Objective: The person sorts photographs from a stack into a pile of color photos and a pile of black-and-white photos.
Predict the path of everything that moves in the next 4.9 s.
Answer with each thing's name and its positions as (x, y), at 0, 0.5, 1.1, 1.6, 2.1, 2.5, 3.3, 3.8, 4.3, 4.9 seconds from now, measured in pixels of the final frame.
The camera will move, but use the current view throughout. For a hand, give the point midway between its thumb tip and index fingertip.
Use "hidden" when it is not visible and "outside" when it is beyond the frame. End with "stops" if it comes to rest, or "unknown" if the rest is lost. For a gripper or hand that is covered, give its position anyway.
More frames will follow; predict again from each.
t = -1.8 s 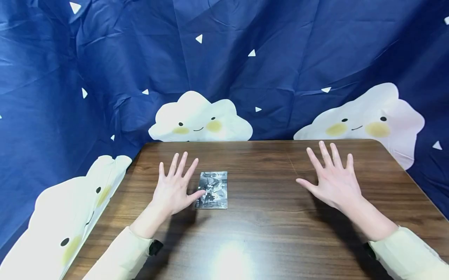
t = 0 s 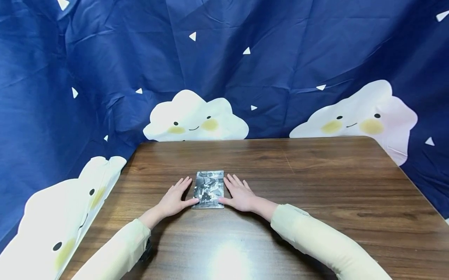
black-and-white photo of a busy scene: (209, 189) (209, 190) (209, 188) (208, 183) (216, 176) (235, 167) (258, 162) (258, 164) stops

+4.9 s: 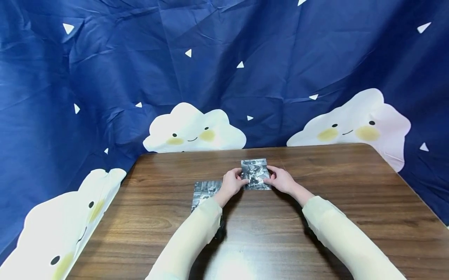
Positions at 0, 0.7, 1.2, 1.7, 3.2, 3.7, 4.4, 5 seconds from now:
black-and-white photo of a figure in a white dress: (206, 194) (206, 194) (206, 194) (202, 201) (205, 198) (206, 192) (228, 175) (251, 168)
left hand: (250, 174) (211, 184) (198, 197) (200, 201) (201, 197) (201, 192) (222, 177) (245, 170)
right hand: (270, 172) (245, 183) (227, 197) (226, 199) (224, 196) (226, 190) (247, 174) (269, 168)

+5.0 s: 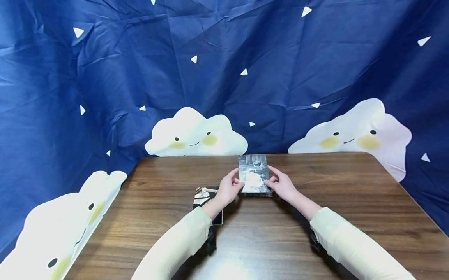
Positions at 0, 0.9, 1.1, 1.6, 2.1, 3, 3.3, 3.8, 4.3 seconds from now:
color photo of a couple: (205, 198) (205, 198) (205, 198) (205, 198) (205, 198) (205, 198) (205, 198) (208, 205) (211, 206)
left hand: (246, 175) (250, 181) (250, 182) (250, 183) (248, 180) (199, 200) (199, 205) (202, 208) (202, 207)
right hand: (271, 173) (273, 180) (272, 180) (272, 180) (273, 180) (240, 194) (230, 203) (227, 204) (226, 205)

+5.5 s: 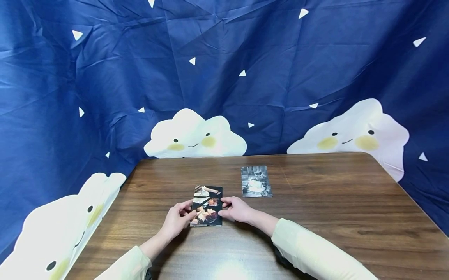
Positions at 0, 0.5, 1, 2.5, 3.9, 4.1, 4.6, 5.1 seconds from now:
color photo of a couple: (207, 205) (208, 204) (207, 203) (255, 206) (262, 223) stops
left hand: (200, 207) (200, 205) (200, 204) (243, 203) (250, 221) (249, 221) (219, 208) (198, 204)
right hand: (225, 207) (226, 206) (227, 203) (274, 199) (278, 215) (278, 213) (253, 203) (231, 201)

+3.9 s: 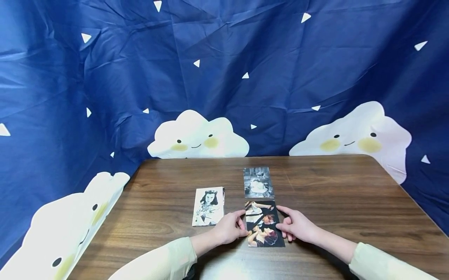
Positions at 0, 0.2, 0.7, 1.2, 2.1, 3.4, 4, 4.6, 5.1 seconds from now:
black-and-white portrait of a woman on a white background: (208, 206) (208, 206) (208, 206) (208, 206) (209, 206) (210, 201) (226, 186) (250, 182) (259, 180)
left hand: (252, 221) (251, 221) (221, 208) (200, 204) (203, 210) (202, 202) (217, 189) (243, 184) (251, 184)
right hand: (280, 216) (280, 214) (256, 204) (233, 202) (228, 207) (230, 202) (245, 187) (269, 181) (277, 180)

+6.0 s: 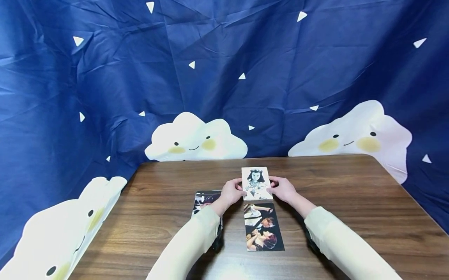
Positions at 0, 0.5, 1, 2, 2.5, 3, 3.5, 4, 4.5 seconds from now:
color photo of a woman in a purple hat: (204, 202) (204, 202) (204, 202) (206, 213) (208, 214) (207, 215) (213, 207) (231, 200) (252, 210)
left hand: (250, 186) (250, 187) (231, 185) (199, 212) (200, 213) (200, 212) (207, 205) (224, 199) (242, 205)
right hand: (273, 183) (273, 184) (268, 184) (228, 212) (226, 212) (227, 210) (235, 200) (253, 192) (273, 199)

